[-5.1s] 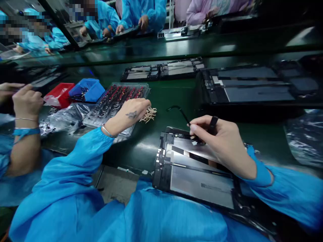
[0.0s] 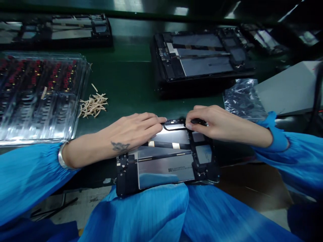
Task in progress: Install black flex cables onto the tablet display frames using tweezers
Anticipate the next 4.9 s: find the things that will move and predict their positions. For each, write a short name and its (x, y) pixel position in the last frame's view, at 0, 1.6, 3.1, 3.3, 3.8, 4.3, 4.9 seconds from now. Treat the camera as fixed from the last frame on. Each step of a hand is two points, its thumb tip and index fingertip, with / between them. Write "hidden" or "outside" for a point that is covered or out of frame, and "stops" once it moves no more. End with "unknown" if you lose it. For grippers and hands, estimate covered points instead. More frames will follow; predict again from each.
tablet display frame: (167, 156) (162, 154) hidden (274, 90) (202, 119) (167, 131) (166, 138)
black tweezers: (199, 122) (207, 199) outside (297, 165) (249, 150) hidden (182, 153)
black flex cable: (173, 128) (185, 125) hidden hidden hidden hidden hidden
left hand: (152, 135)/(158, 133) (169, 123)/(175, 122) unknown
right hand: (187, 125)/(189, 129) (246, 197)/(169, 175) (300, 151)/(308, 146) (278, 145)/(272, 121) (231, 138)/(221, 119) (232, 181)/(245, 194) (175, 171)/(167, 159)

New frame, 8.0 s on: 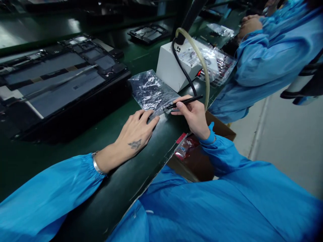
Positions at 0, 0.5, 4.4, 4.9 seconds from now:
tablet display frame: (56, 84) (56, 84) (87, 212) (74, 233)
black tweezers: (185, 101) (183, 104) hidden (59, 163)
left hand: (149, 127)/(157, 118) (150, 127)/(157, 118) (67, 179)/(85, 156) (53, 194)/(72, 175)

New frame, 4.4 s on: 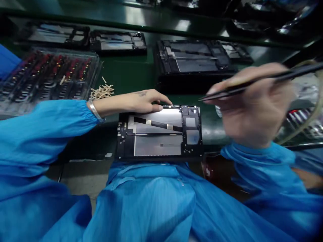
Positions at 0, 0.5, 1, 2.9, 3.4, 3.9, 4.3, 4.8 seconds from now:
black tweezers: hidden (176, 95) (176, 96) hidden (175, 90) (160, 92) (162, 98) (162, 100)
black flex cable: hidden hidden hidden hidden (40, 38) (143, 84) (141, 84) (141, 91)
left hand: (163, 108)/(171, 105) (149, 111)/(155, 110) (150, 110)/(155, 110) (58, 65)/(58, 63) (44, 44)/(48, 42) (151, 127)/(154, 121) (144, 102)/(141, 100) (123, 89)/(121, 94)

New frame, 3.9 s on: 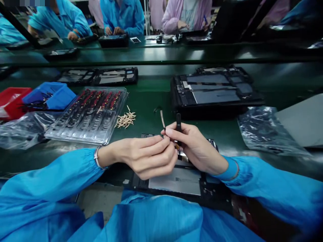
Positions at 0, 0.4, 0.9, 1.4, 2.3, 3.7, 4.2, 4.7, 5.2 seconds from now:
black tweezers: (179, 128) (180, 132) (179, 132) (178, 127) (179, 126) (188, 126) (187, 131) (187, 135) (192, 128)
black flex cable: (162, 119) (161, 119) (160, 123) (161, 119) (163, 119) (172, 133) (164, 144) (157, 155) (169, 130)
left hand: (168, 160)/(172, 154) (163, 135)/(160, 133) (145, 122)/(143, 125) (156, 130)/(154, 128) (119, 118)/(126, 117) (174, 125)/(171, 125) (99, 186)/(104, 182) (119, 181)/(124, 171) (166, 134)/(158, 140)
right hand: (165, 131)/(166, 135) (166, 134)/(164, 136) (167, 133)/(165, 135) (166, 130)/(165, 132) (165, 130)/(165, 132) (172, 128)/(172, 136) unknown

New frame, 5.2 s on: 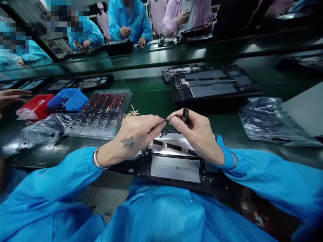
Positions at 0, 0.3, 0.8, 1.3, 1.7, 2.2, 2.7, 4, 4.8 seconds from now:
black tweezers: (186, 117) (183, 126) (201, 132) (205, 134) (205, 134) (204, 134) (202, 134) (214, 150) (211, 133)
black flex cable: (166, 120) (157, 112) (181, 134) (184, 136) (185, 137) (184, 137) (185, 136) (191, 134) (188, 136)
left hand: (164, 124)/(157, 130) (164, 120)/(164, 126) (157, 129)/(161, 125) (167, 139)/(171, 136) (167, 141)/(172, 139) (168, 141)/(170, 139) (167, 138)/(176, 136) (177, 132)/(189, 131) (167, 135)/(179, 136)
right hand: (170, 118)/(169, 123) (165, 126)/(167, 129) (190, 133)/(193, 136) (196, 136)/(197, 138) (197, 136)/(199, 140) (196, 135)/(198, 138) (196, 135)/(200, 138) (201, 144)/(191, 141) (200, 134)/(202, 139)

